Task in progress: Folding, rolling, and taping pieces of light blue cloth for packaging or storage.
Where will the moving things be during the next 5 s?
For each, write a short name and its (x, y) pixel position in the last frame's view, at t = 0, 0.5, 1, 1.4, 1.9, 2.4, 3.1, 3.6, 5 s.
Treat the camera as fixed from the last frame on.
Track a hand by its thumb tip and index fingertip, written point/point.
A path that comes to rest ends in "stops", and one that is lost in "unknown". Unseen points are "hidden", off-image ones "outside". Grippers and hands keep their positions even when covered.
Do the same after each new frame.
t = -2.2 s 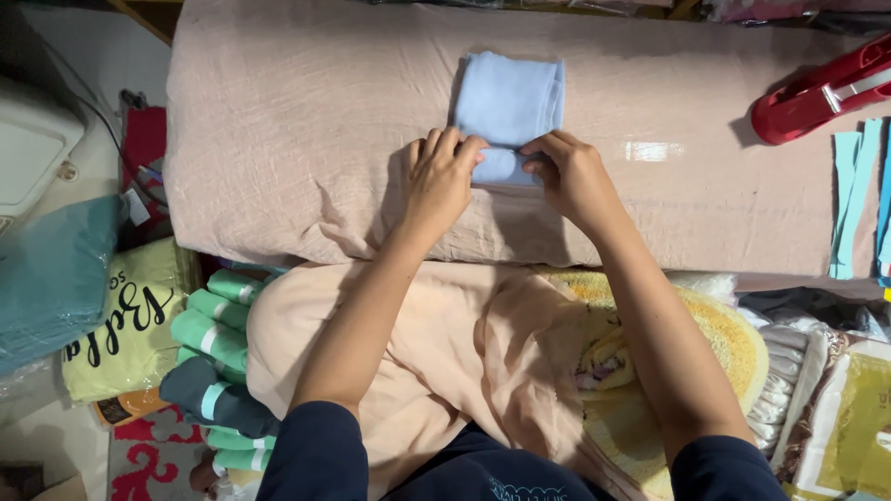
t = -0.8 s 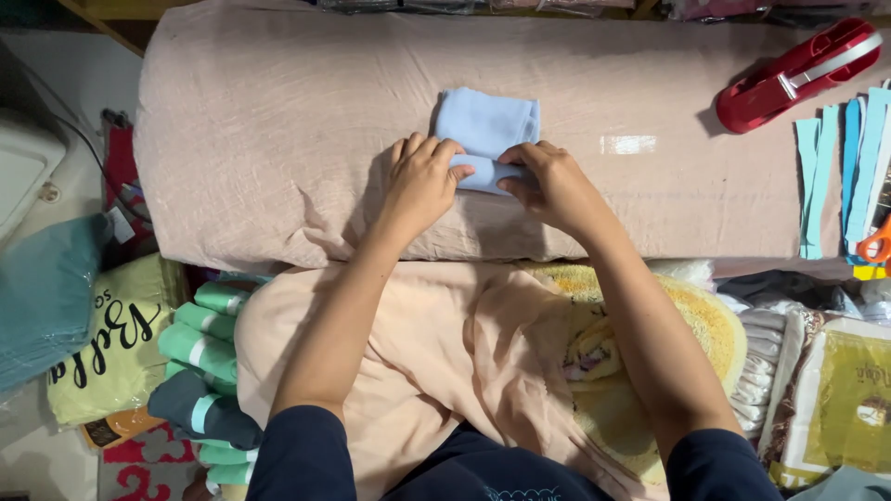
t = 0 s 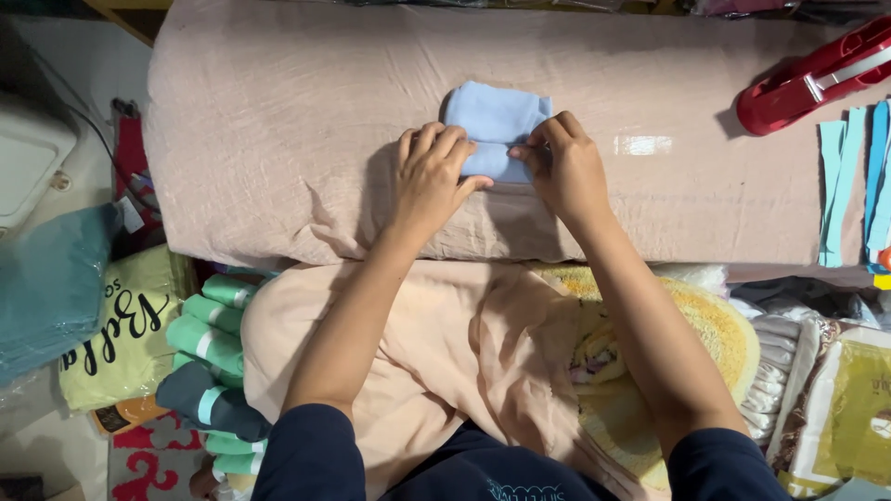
light blue cloth: (497, 135) (500, 129) (495, 123) (494, 125) (500, 116) (510, 119) (484, 150) (503, 157) (534, 257)
turquoise paper strip: (845, 185) (845, 185) (845, 185) (845, 185) (845, 185) (845, 185) (845, 185) (855, 136) outside
left hand: (488, 181)/(470, 150) (487, 145)/(468, 136) (485, 121)/(477, 101) (483, 158)/(481, 122) (491, 114)/(478, 108) (495, 107)/(487, 99) (506, 159)/(507, 139) (497, 174)/(498, 157) (523, 275)/(531, 260)
right hand: (513, 151)/(532, 144) (519, 159)/(520, 138) (518, 126)/(517, 125) (523, 135)/(520, 120) (507, 139)/(515, 113) (507, 130)/(526, 65) (512, 161)/(507, 141) (792, 156)/(820, 148) outside

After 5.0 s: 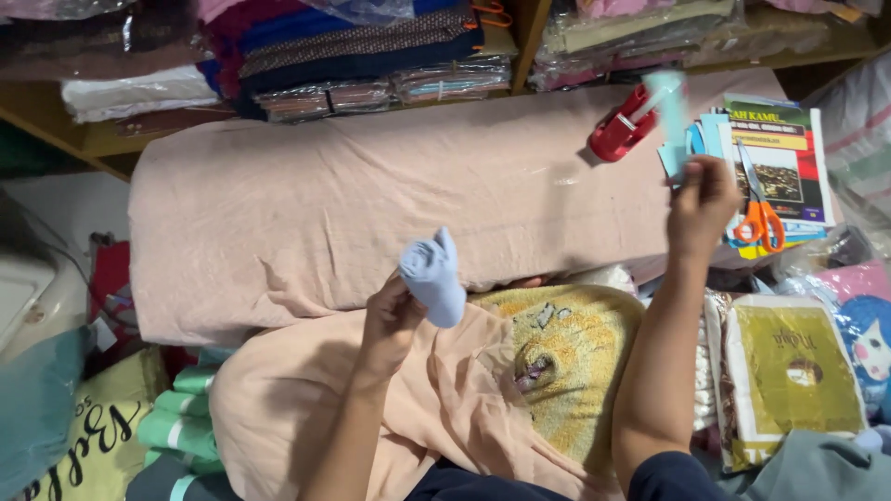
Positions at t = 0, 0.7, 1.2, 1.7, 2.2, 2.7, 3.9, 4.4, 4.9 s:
light blue cloth: (434, 278) (433, 267) (426, 253) (462, 268) (462, 275) (449, 283) (424, 282) (434, 294) (456, 314)
turquoise paper strip: (671, 125) (366, 249) (372, 259) (452, 291) (454, 299) (457, 306) (438, 294) (455, 296) (459, 311)
left hand: (429, 294)/(434, 282) (419, 286)/(404, 255) (414, 264)/(357, 261) (445, 291)/(442, 278) (418, 302)/(439, 300) (441, 304)/(426, 295) (441, 300)/(419, 281) (444, 307)/(416, 258) (461, 341)/(461, 301)
right hand: (689, 171)/(679, 170) (465, 268)/(456, 267) (456, 268)/(450, 261) (457, 296)/(463, 264) (455, 306)/(475, 275) (453, 308)/(467, 288) (442, 286)/(454, 268) (450, 316)/(448, 277) (457, 320)/(455, 298)

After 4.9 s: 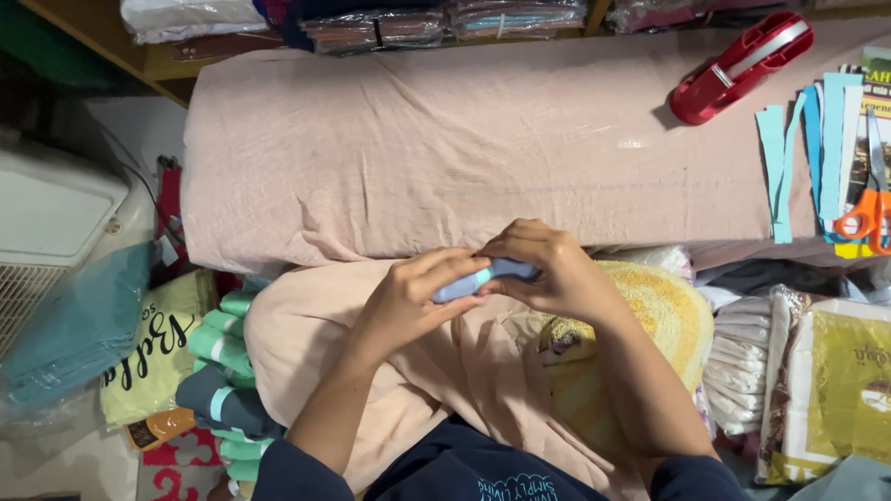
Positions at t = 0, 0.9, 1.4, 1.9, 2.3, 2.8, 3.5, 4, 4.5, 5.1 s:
light blue cloth: (482, 278) (481, 267) (486, 270) (483, 269) (481, 268) (477, 263) (447, 250) (453, 249) (467, 240) (401, 253)
turquoise paper strip: (483, 277) (474, 271) (481, 275) (478, 275) (479, 272) (473, 267) (448, 253) (455, 249) (466, 246) (407, 256)
red tape dispenser: (739, 70) (738, 71) (744, 87) (748, 84) (760, 76) (754, 73) (735, 78) stops
piece of clear tape: hidden hidden hidden hidden hidden (745, 96) (764, 98) (481, 266) (470, 251) hidden
left hand: (483, 307)/(488, 266) (468, 268)/(473, 250) (476, 272)/(479, 255) (474, 272)/(477, 257) (472, 271)/(476, 256) (467, 267)/(470, 248) (443, 264)/(418, 230) (461, 264)/(423, 240) (468, 267)/(458, 259) (379, 258)/(393, 240)
right hand: (481, 285)/(482, 262) (706, 81)/(731, 83) (750, 102)/(743, 104) (769, 98)/(765, 106) (752, 84)/(743, 96) (737, 94)/(735, 104) (776, 91)/(771, 100) (485, 259)/(534, 174) (479, 256)/(524, 190) (469, 261)/(481, 235)

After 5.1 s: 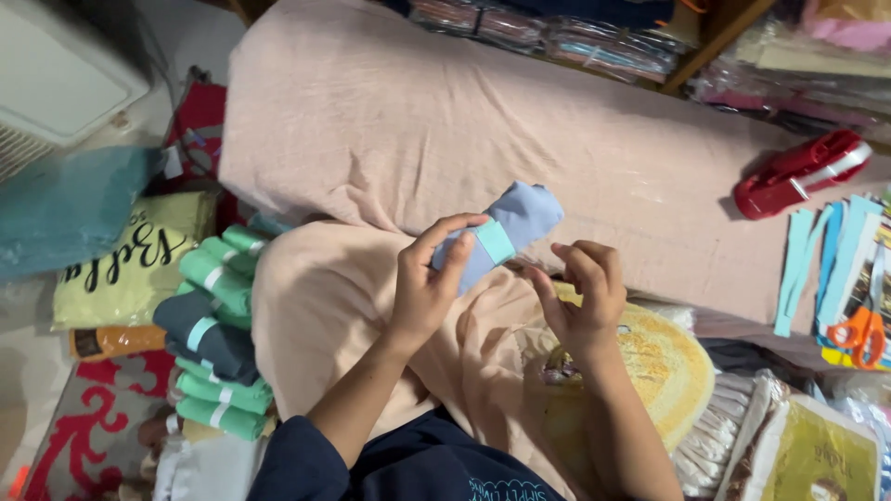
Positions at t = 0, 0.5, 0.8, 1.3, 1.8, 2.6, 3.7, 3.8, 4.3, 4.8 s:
light blue cloth: (497, 237) (285, 253) (188, 298) stops
turquoise paper strip: (494, 242) (255, 270) (163, 300) hidden hidden hidden hidden hidden hidden (199, 312)
light blue cloth: outside outside outside outside outside outside outside outside (745, 204) (614, 211)
left hand: (468, 236)/(483, 223) (271, 266)/(254, 257) (177, 314)/(164, 308) (228, 322)/(184, 307) (583, 329)/(593, 322) (734, 395)/(757, 410) (679, 352)/(706, 362) (683, 351)/(716, 352) (678, 251)/(647, 157) (496, 153)/(503, 153)
right hand: (534, 264)/(560, 243) (516, 260)/(512, 260) (503, 264)/(502, 266) (533, 312)/(528, 308) (804, 494)/(812, 492) outside outside outside (769, 201)/(749, 146) (508, 223)/(575, 156)

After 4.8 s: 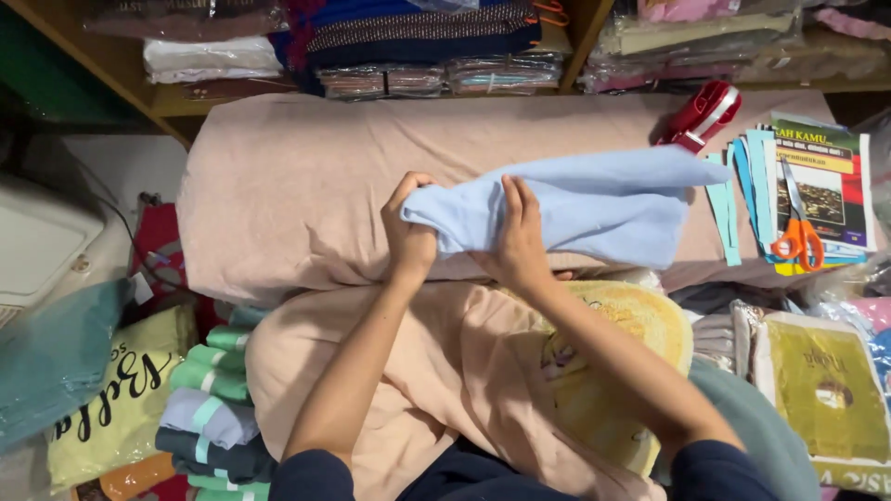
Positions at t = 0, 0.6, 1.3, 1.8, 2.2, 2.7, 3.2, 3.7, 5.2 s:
light blue cloth: (557, 209) (463, 193) (442, 202) (441, 198) (436, 196) (429, 188) (439, 193) (444, 201) (436, 187)
left hand: (436, 192)/(442, 190) (358, 122)/(374, 131) (296, 178)/(261, 145) (351, 170)/(337, 118) (305, 133)/(310, 127) (269, 202)/(283, 205) (252, 179)/(266, 181) (305, 152)/(301, 124) (273, 218)/(289, 196)
right hand: (471, 249)/(506, 173) (651, 199)/(649, 176) (582, 161)/(591, 134) (521, 147)/(512, 112) (472, 144)/(463, 106) (497, 187)/(491, 168) (620, 162)/(619, 156) (561, 148)/(562, 126) (593, 193)/(593, 189)

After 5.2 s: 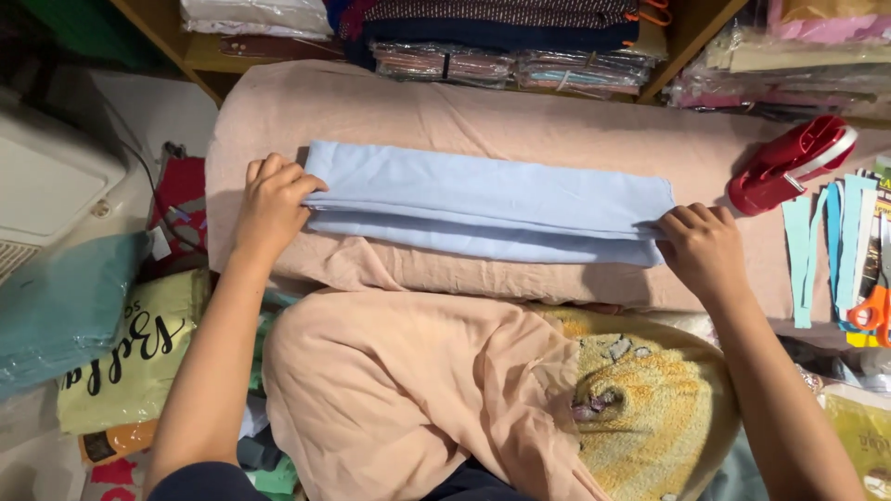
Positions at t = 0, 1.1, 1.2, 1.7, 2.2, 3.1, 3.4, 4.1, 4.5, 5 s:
light blue cloth: (484, 203) (484, 210) (488, 209) (480, 203) (489, 203) (497, 188) (445, 170) (433, 173) (441, 175) (465, 179)
left hand: (303, 210)/(323, 190) (426, 211)/(427, 170) (400, 201)/(400, 162) (325, 161)/(312, 141) (324, 102)/(318, 104) (518, 240)/(504, 190) (395, 199)/(380, 170) (468, 235)/(467, 194) (507, 259)/(489, 210) (517, 263)/(503, 235)
right hand: (656, 231)/(656, 227) (510, 218)/(515, 174) (533, 215)/(539, 173) (634, 202)/(650, 172) (673, 205)/(676, 216) (632, 149)/(680, 116) (473, 110)/(507, 71) (520, 157)/(517, 130) (520, 161)/(525, 149) (549, 198)/(547, 185)

